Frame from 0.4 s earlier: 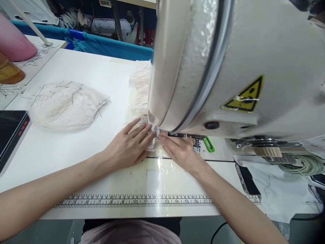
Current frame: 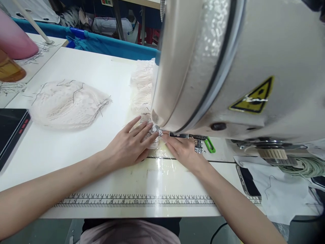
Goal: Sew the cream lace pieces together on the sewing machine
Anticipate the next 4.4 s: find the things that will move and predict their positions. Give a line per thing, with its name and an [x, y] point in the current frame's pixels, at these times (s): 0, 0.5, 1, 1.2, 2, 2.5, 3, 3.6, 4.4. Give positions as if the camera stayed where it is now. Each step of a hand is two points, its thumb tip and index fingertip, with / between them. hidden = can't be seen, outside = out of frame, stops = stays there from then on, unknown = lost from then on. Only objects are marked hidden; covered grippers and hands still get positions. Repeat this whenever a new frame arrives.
left hand: [151, 146]/[156, 135] [148, 144]/[154, 143] [146, 142]/[151, 141] [147, 147]/[146, 147] [149, 152]/[158, 137] [146, 149]/[158, 135] [147, 149]/[155, 134] [146, 149]/[157, 134] [149, 150]/[157, 143]
right hand: [167, 140]/[162, 137] [166, 140]/[159, 137] [163, 142]/[157, 140] [159, 148]/[154, 149] [156, 157]/[153, 159] [155, 156]/[151, 157] [159, 153]/[153, 155] [165, 148]/[158, 149] [164, 147]/[158, 148]

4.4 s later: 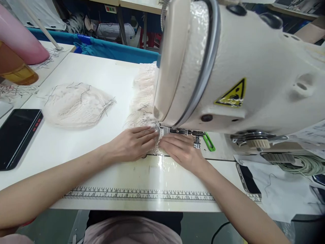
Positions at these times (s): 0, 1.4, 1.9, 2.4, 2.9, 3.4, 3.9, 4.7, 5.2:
cream lace piece: [143, 127] [142, 122] [142, 120] [143, 120] [143, 120] [142, 119] [140, 117] stops
cream lace piece: [77, 105] [77, 105] [77, 105] [77, 105] [77, 105] [77, 105] [77, 105] [82, 102] [35, 78]
left hand: [151, 147]/[158, 141] [151, 143]/[160, 134] [151, 142]/[160, 131] [151, 142]/[159, 131] [151, 141]/[159, 131] [150, 141]/[158, 129] [150, 142]/[157, 127] [89, 110]/[91, 114] outside
right hand: [165, 144]/[159, 145] [166, 138]/[162, 133] [167, 134]/[163, 130] [164, 140]/[161, 133] [162, 142]/[161, 135] [162, 140]/[162, 132] [167, 139]/[167, 130] [172, 138]/[166, 134] [170, 139]/[167, 134]

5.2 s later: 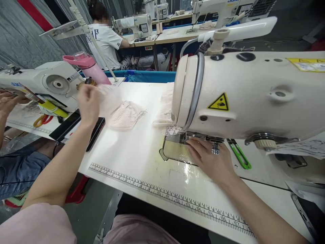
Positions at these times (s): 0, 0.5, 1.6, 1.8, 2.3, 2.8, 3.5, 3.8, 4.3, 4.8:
cream lace piece: [108, 100] [152, 166] [168, 155] [168, 155] [168, 156] [168, 154] [165, 155] stops
left hand: [96, 89]/[99, 90] [162, 133]/[159, 139] [181, 156]/[184, 142] [181, 155]/[184, 142] [182, 156]/[185, 141] [181, 155]/[184, 143] [177, 130]/[177, 132] [179, 129]/[176, 131] [178, 129]/[177, 131] [180, 133]/[177, 134]
right hand: [191, 146]/[188, 142] [195, 143]/[191, 140] [196, 149]/[187, 145] [195, 148]/[187, 143] [192, 148]/[184, 138] [200, 148]/[188, 145] [196, 148]/[187, 146] [195, 148]/[187, 146] [195, 147]/[187, 145] [198, 148]/[188, 145]

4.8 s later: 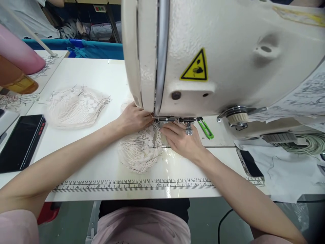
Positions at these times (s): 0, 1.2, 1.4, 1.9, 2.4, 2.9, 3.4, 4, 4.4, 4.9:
cream lace piece: [140, 145] [140, 145] [141, 144] [141, 142] [140, 142] [140, 142] [140, 142] [144, 134] stops
left hand: [153, 118]/[150, 120] [144, 112]/[142, 114] [140, 106]/[138, 106] [118, 104]/[118, 106] [114, 122]/[112, 120] [135, 85]/[138, 85] [128, 175]/[129, 168] [133, 152]/[131, 148] [150, 142]/[149, 146] [149, 142]/[154, 139]
right hand: [172, 131]/[163, 130] [172, 130]/[162, 130] [173, 130]/[162, 130] [172, 130]/[162, 128] [167, 131]/[160, 131] [167, 132]/[159, 131] [167, 134]/[158, 136] [162, 147]/[158, 143] [162, 144]/[158, 143] [160, 144]/[156, 145]

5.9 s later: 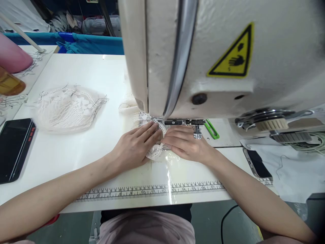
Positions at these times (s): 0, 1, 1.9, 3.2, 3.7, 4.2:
cream lace piece: [146, 137] [142, 134] [142, 132] [141, 130] [139, 128] [139, 126]
left hand: [154, 147]/[162, 132] [148, 143]/[152, 136] [153, 145]/[158, 131] [148, 143]/[155, 130] [150, 141]/[154, 128] [153, 140]/[157, 128]
right hand: [167, 142]/[163, 142] [162, 140]/[155, 141] [168, 134]/[160, 134] [162, 136]/[156, 136] [165, 135]/[158, 136] [169, 133]/[160, 134]

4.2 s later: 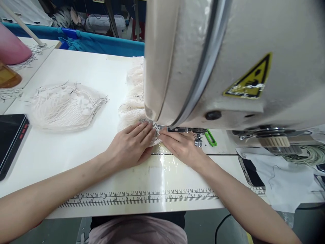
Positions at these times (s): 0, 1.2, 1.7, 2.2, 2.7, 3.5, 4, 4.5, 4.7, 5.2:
cream lace piece: [139, 129] [137, 124] [138, 122] [136, 121] [136, 119] [138, 120] [136, 118] [136, 117] stops
right hand: [168, 138]/[160, 138] [165, 139]/[157, 139] [164, 138]/[159, 140] [167, 137]/[157, 136] [164, 136]/[160, 133] [164, 136]/[162, 131] [161, 141]/[159, 133] [160, 140]/[158, 131] [160, 140]/[159, 131] [169, 137]/[167, 132]

